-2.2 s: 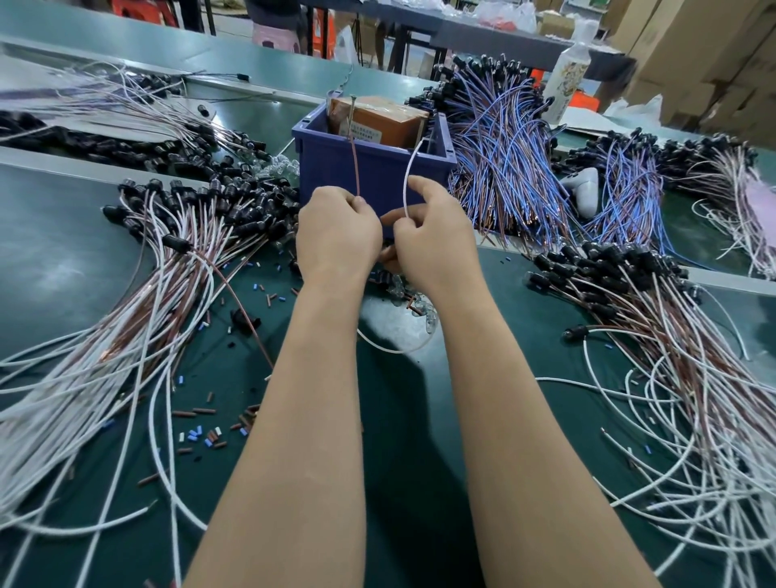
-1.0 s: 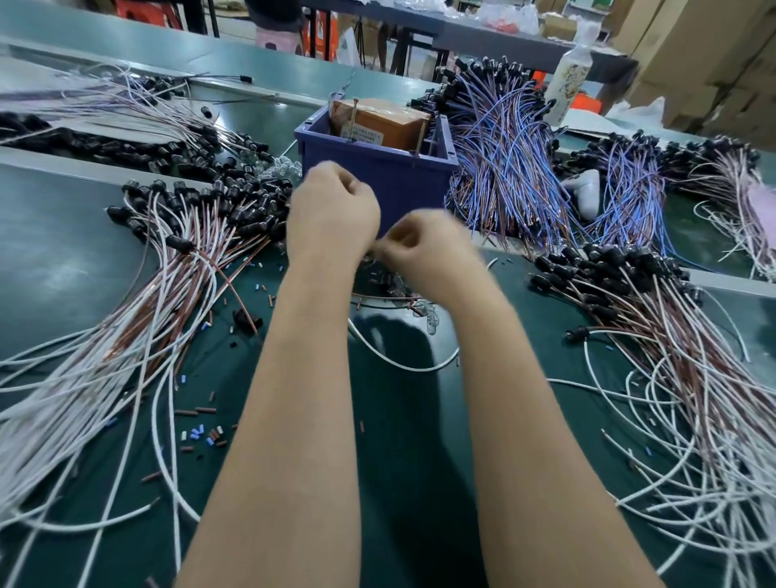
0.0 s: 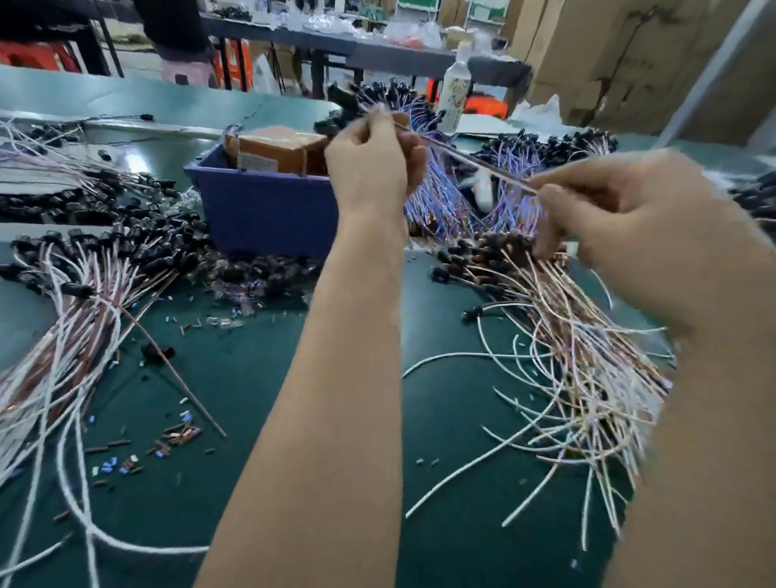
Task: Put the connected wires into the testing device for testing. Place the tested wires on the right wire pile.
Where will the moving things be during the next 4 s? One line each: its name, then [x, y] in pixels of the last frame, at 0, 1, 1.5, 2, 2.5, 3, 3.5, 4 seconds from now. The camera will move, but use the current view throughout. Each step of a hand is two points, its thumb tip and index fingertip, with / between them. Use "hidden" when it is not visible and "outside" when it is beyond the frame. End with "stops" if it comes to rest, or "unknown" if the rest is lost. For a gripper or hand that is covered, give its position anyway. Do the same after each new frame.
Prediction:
white and brown wire pair with black bulb socket: [473, 162] [439, 265] hidden hidden hidden hidden hidden hidden
white and brown wire pair with black bulb socket: [121, 312] [121, 312] [121, 312] [204, 344] [353, 203] [338, 204] [310, 258] [369, 260]
left hand: [385, 117]/[415, 128] [418, 212]/[425, 198] [206, 153]/[206, 134] [251, 151]/[267, 158] [315, 195]/[330, 223] [267, 150]/[269, 166] [216, 174]/[245, 193] [346, 257]/[344, 281]
right hand: [529, 184]/[513, 201] [426, 259]/[425, 260] unknown

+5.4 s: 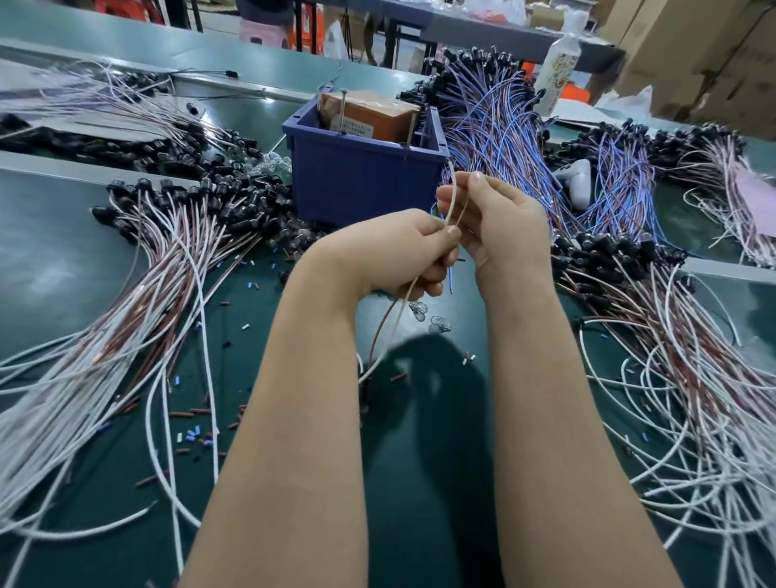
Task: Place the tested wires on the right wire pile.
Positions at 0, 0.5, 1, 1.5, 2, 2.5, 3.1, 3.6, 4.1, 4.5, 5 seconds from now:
white and brown wire pair with black bulb socket: [406, 297] [403, 291] [385, 287] [411, 287] [378, 279] [371, 298] [369, 315] [367, 312] stops
left hand: [455, 223]/[448, 260] [381, 140]/[404, 175] [348, 132]/[381, 158] [376, 135]/[395, 166] [355, 180]/[362, 188] [340, 193]/[359, 206] [353, 223]/[368, 232] [351, 217]/[365, 231] [349, 212]/[364, 235] [348, 215]/[366, 235] [351, 213]/[368, 228]
right hand: [470, 180]/[452, 181] [406, 192]/[383, 224] [376, 204]/[363, 247] [395, 187]/[376, 205] [387, 209]/[369, 219] [454, 196]/[427, 210] [440, 213]/[434, 202] [428, 209]/[420, 201] [456, 183]/[435, 177] [446, 187]/[440, 171] [429, 207]/[406, 171]

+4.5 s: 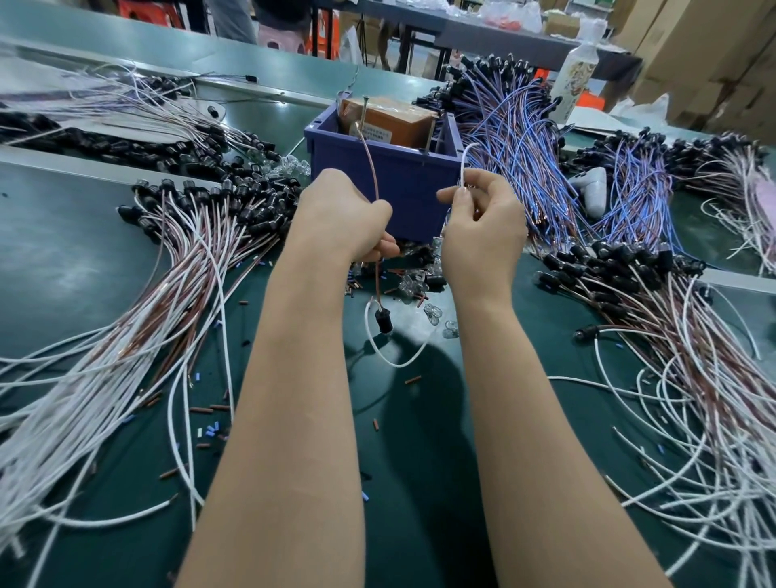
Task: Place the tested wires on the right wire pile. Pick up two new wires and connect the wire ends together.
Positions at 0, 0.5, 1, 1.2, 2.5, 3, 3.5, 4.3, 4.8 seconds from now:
white and brown wire pair with black bulb socket: [381, 310] [381, 310] [382, 311] [383, 310] [384, 312] [385, 311] [460, 308] outside outside
left hand: [367, 217]/[384, 237] [369, 216]/[385, 231] [374, 213]/[388, 227] [373, 214]/[386, 226] [374, 215]/[387, 229] [389, 213]/[401, 226] [472, 224]/[477, 246] [662, 223]/[640, 232] outside
right hand: [464, 191]/[458, 176] [446, 211]/[424, 175] [454, 210]/[434, 170] [452, 213]/[430, 170] [447, 229]/[423, 164] [438, 214]/[415, 171] [539, 187]/[515, 194] outside outside

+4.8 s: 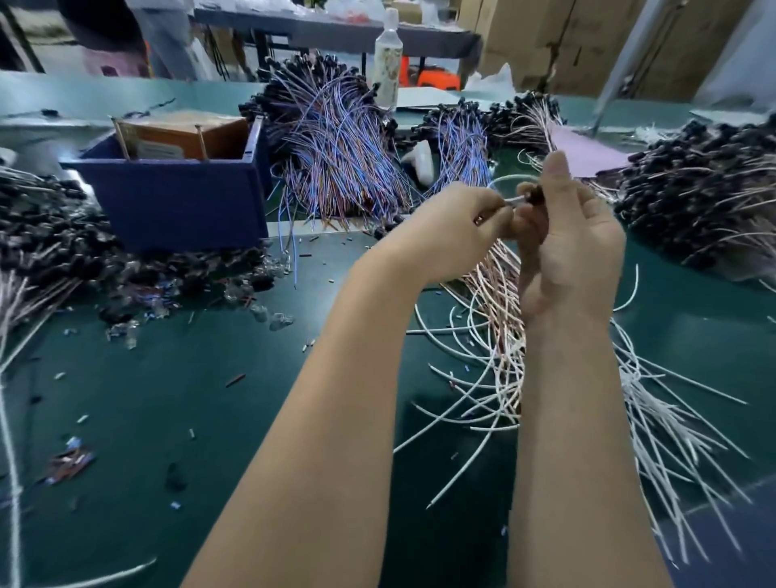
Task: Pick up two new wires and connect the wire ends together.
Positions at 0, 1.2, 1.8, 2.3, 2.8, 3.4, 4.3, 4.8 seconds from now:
white and brown wire pair with black bulb socket: [512, 198] [463, 263] hidden hidden hidden hidden hidden hidden
white and brown wire pair with black bulb socket: hidden hidden hidden [7, 274] [236, 176] [182, 291] [197, 329] [193, 334]
left hand: [507, 207]/[503, 231] [436, 262]/[447, 275] [27, 172]/[46, 179] outside/[11, 153] [221, 197]/[236, 182] [136, 166]/[170, 186] [218, 221]/[242, 247] [227, 223]/[246, 247]
right hand: [547, 156]/[542, 176] [454, 264]/[472, 245] unknown

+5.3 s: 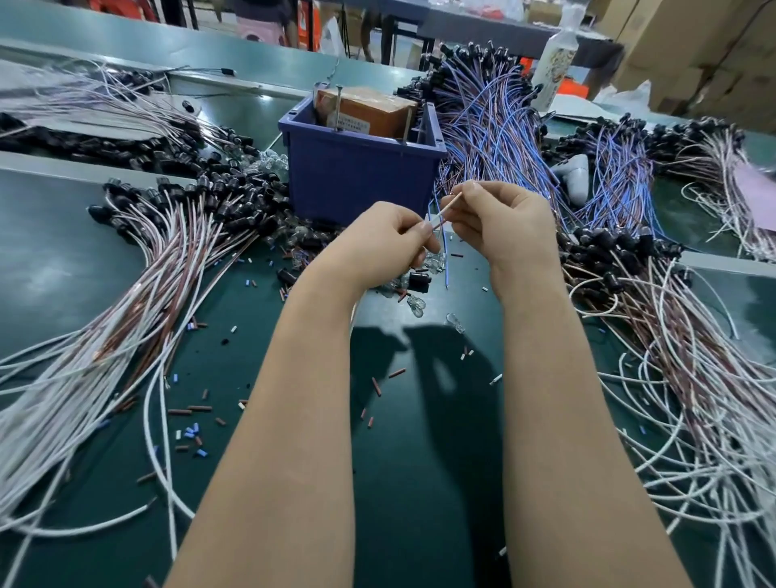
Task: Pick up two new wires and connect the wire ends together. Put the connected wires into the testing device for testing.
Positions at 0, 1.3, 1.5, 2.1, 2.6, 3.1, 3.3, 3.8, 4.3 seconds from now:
white and brown wire pair with black bulb socket: [355, 309] [361, 314] [362, 313] [366, 300] [373, 297] [365, 300] [361, 299] [440, 225] [670, 178]
left hand: [426, 223]/[436, 255] [337, 192]/[355, 202] [319, 183]/[315, 177] [322, 170]/[322, 150] [337, 175]/[340, 149] [335, 176]/[350, 156] [339, 189]/[358, 182] [360, 159]/[367, 176] [626, 88]/[621, 114]
right hand: [465, 185]/[456, 190] [438, 206]/[420, 187] [433, 205]/[435, 193] [410, 197]/[413, 148] [414, 196]/[406, 161] [419, 186]/[403, 174] [376, 232]/[387, 247] [439, 171]/[438, 179] [710, 221]/[694, 229]

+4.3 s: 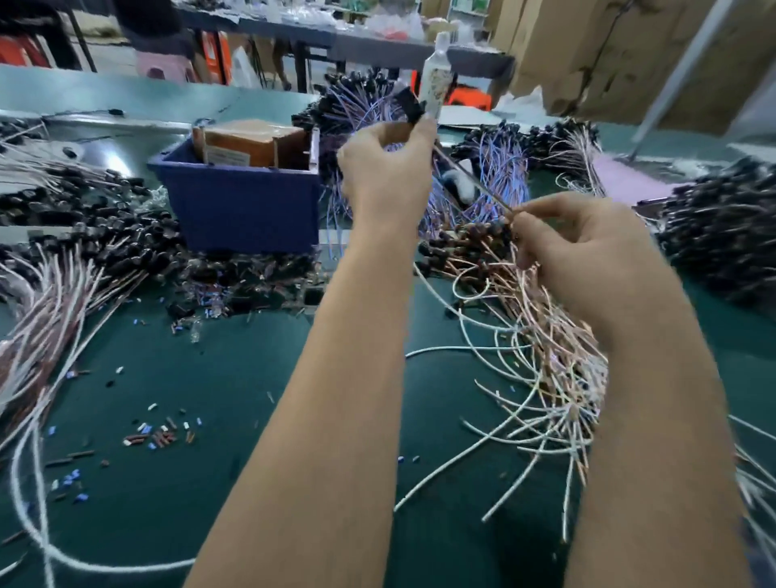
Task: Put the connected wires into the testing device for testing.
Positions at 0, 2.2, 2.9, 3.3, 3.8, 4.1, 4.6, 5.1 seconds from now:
white and brown wire pair with black bulb socket: hidden hidden [338, 195] [307, 209] [319, 279] [308, 290] [284, 293] [286, 297]
left hand: [430, 113]/[429, 134] [129, 143]/[139, 132] [320, 166]/[326, 230] [258, 171]/[287, 179] [328, 229]/[336, 253] [328, 266]/[327, 287] [256, 208]/[276, 218] [262, 205]/[278, 215]

